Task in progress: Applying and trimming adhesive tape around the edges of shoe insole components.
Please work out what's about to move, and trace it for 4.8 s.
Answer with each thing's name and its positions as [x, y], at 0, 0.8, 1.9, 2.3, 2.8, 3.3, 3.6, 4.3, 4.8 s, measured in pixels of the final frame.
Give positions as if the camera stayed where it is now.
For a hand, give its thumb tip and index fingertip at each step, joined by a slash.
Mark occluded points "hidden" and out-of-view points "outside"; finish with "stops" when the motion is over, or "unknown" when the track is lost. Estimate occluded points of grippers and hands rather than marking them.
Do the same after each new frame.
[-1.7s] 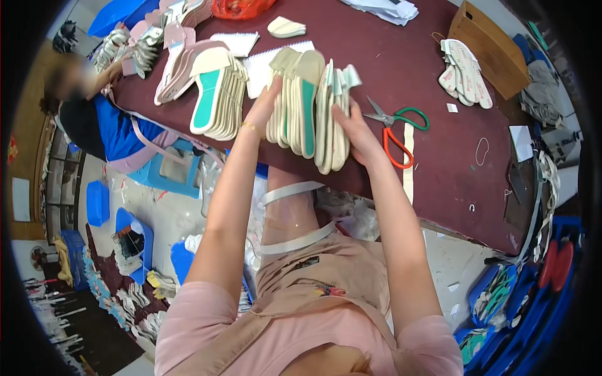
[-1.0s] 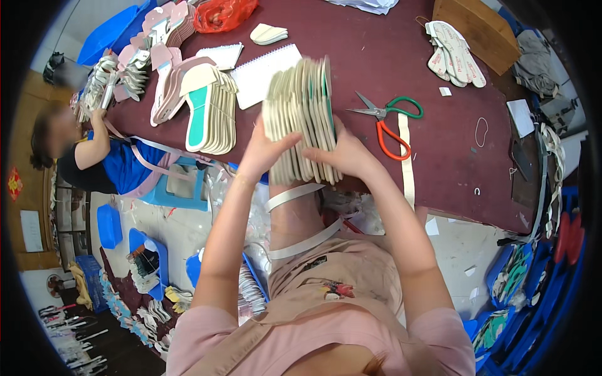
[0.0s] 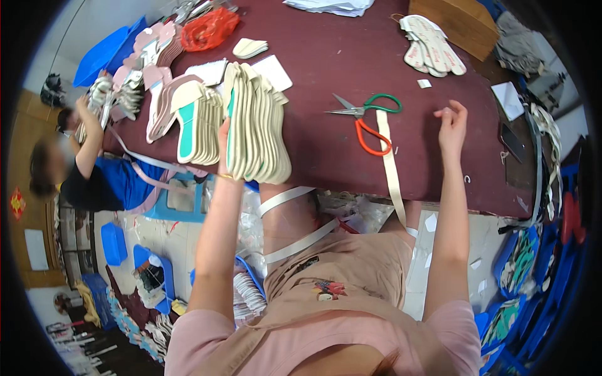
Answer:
stack of cream-edged green insoles: [254, 122] [270, 103] [238, 68] stops
pile of white insoles with red print: [430, 46] [430, 46] [430, 46] [426, 46] [350, 91] [344, 93] stops
thin rubber band: [446, 112] [282, 124] hidden hidden hidden hidden hidden hidden hidden
cream tape strip: [391, 169] [391, 169] [391, 169] [391, 169] [391, 169] [446, 190] [367, 176] [376, 154] [348, 155]
green insole with cream toe cap: hidden hidden hidden hidden hidden hidden hidden [336, 91] [339, 76]
left hand: [224, 121]/[246, 109] [283, 130]/[240, 112] [375, 29]/[351, 32] [411, 42]/[408, 49] [319, 90]/[315, 71] [419, 127]/[413, 130] [336, 138]/[361, 148] [376, 172]/[378, 189] [351, 106]/[326, 84]
right hand: [444, 107]/[445, 102] [282, 175]/[266, 143] [409, 125]/[427, 109] [408, 125]/[425, 110] [432, 136]/[438, 140] [443, 174]/[435, 164] [367, 188]/[358, 171] [387, 132]/[377, 129] [353, 116]/[349, 120]

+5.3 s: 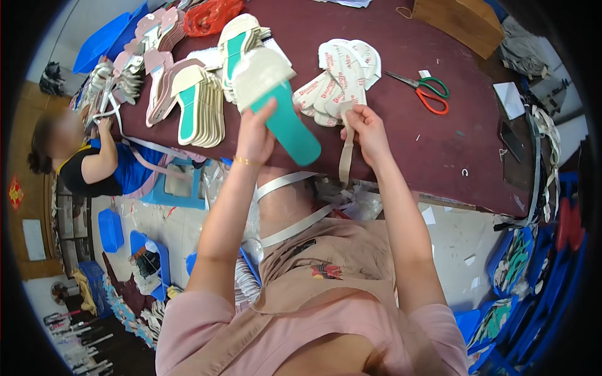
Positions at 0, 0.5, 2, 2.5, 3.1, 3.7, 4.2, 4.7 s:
cream tape strip: [347, 150] [367, 166] [329, 106] [335, 145] [348, 159] [321, 144] [339, 162] [378, 128]
green insole with cream toe cap: [278, 108] [322, 144] [306, 114] [295, 124] [338, 166] [315, 170] [323, 153] [257, 132]
left hand: [275, 99]/[285, 92] [324, 129]/[324, 126] [305, 127]/[319, 116] [272, 117]/[306, 126] [329, 179]/[319, 170] [298, 121]/[314, 125] [287, 103]/[343, 134] [243, 105]/[260, 97]
right hand: [352, 109]/[348, 110] [369, 127]/[361, 125] [326, 121]/[332, 132] [324, 154]/[334, 142] [373, 171]/[381, 168] [326, 162]/[328, 164] [347, 173]/[346, 178] [432, 92]/[434, 86]

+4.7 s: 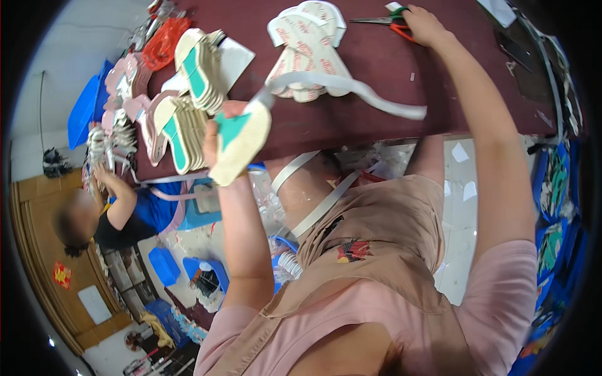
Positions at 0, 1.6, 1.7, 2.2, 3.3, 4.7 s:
cream tape strip: [353, 86] [366, 92] [366, 92] [366, 92] [353, 137] [347, 141]
green insole with cream toe cap: [237, 139] [275, 113] [272, 117] [319, 147] [244, 127] [244, 127]
green insole with cream toe cap: hidden hidden hidden hidden [317, 56] [302, 137]
left hand: [214, 120]/[228, 104] [239, 90]/[247, 77] [246, 91]/[254, 80] [275, 90]/[306, 76] [350, 93]/[356, 105] [300, 119]/[296, 106]
right hand: [410, 25]/[410, 18] [323, 132]/[322, 124] [319, 123]/[318, 120] [330, 150]/[348, 169] [366, 88]/[363, 90] [351, 109]/[337, 113]

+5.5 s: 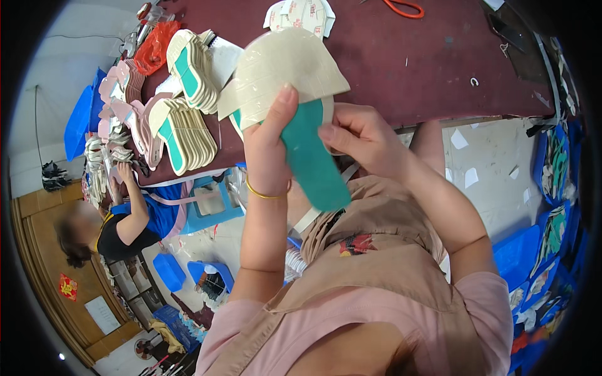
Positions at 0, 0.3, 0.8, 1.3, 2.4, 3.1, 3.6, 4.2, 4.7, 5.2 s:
red and green handled scissors: [399, 5] [399, 5] [399, 5] [399, 5] [399, 5] [399, 3] [391, 59] [375, 79] [401, 5] [401, 5]
cream tape strip: [327, 115] [334, 115] [309, 130] [347, 139] [295, 126] [325, 106] [284, 99] [345, 96] stops
green insole with cream toe cap: [301, 122] [292, 101] [263, 103] [316, 157] [291, 150] [279, 157] [263, 149] [281, 160] [277, 153] [308, 159]
left hand: [286, 92]/[285, 76] [308, 114]/[314, 103] [257, 107]/[280, 98] [342, 166]/[322, 136] [245, 122]/[295, 107] [243, 119]/[265, 115] [237, 115]/[246, 103] [247, 122]/[261, 114] [245, 125]/[258, 113] [234, 110]/[285, 89]
right hand: [324, 119]/[326, 135] [315, 78]/[321, 95] [326, 149]/[335, 145] [343, 148]/[344, 130] [310, 145]/[320, 143] [375, 4]/outside [389, 74]/[381, 37] [367, 92]/[369, 72] [330, 120]/[336, 127] [331, 179]/[343, 189]

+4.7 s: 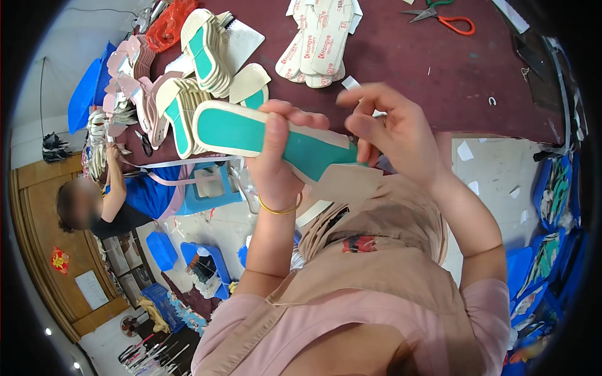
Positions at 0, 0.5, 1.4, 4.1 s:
cream tape strip: hidden hidden [301, 157] [523, 240]
green insole with cream toe cap: [292, 149] [320, 157] [256, 106] [256, 106]
left hand: [264, 117]/[278, 106] [251, 99]/[307, 83] [285, 182]/[278, 173] [506, 140]/[523, 205]
right hand: [355, 123]/[358, 131] [342, 180]/[352, 191] [362, 170]/[358, 163] unknown

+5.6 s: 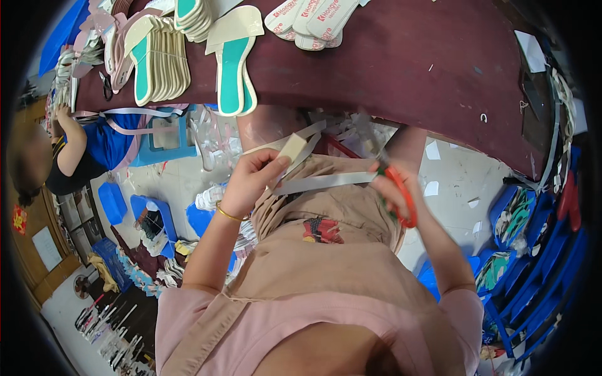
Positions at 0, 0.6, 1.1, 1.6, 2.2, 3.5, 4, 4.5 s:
red and green handled scissors: [386, 171] [431, 29] stops
cream tape strip: [320, 182] [306, 89] [307, 87] [334, 85] [368, 99] [375, 87] [428, 139] [468, 151]
green insole with cream toe cap: hidden outside outside [285, 52] [335, 112] [352, 97] [434, 71] [424, 71]
left hand: [285, 160]/[288, 165] [356, 17]/outside [356, 17]/outside [288, 40]/[296, 24] [331, 98]/[341, 84] [358, 62]/[356, 65] [453, 67]/[454, 80] [422, 58]/[456, 80]
right hand: [373, 181]/[372, 175] [306, 70]/[308, 64] [308, 75]/[310, 72] [337, 61]/[335, 56] [370, 96]/[369, 88] [363, 96]/[361, 104] [455, 70]/[451, 85] [477, 92]/[475, 85]

